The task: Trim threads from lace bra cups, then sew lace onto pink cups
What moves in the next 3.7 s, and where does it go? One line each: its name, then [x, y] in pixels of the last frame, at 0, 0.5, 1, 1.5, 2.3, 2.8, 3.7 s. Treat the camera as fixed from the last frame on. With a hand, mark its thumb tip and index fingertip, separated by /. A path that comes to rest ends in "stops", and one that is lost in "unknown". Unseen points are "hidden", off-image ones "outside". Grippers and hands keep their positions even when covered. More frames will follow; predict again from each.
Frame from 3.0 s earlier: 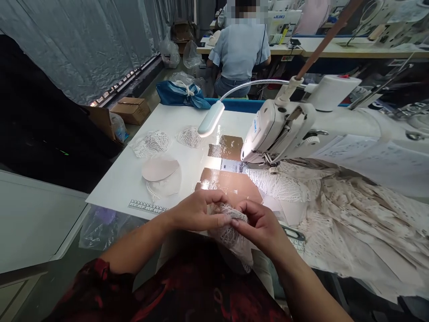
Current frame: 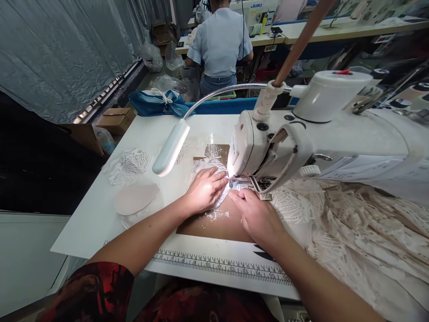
white lace-covered bra cup: [210, 183] [215, 205] [220, 231] [213, 216] [212, 211] [212, 205] [209, 199]
left hand: [224, 188]/[231, 181] [210, 225]/[220, 233] [225, 217]/[231, 207] [216, 202]/[229, 190] [215, 197]/[210, 205] [219, 218]/[220, 207] [218, 215]/[231, 213]
right hand: [249, 207]/[230, 195] [243, 205]/[231, 201] [245, 207]/[230, 197] [242, 201]/[231, 195] [240, 210]/[229, 209] [241, 212]/[230, 212] [246, 223]/[234, 223]

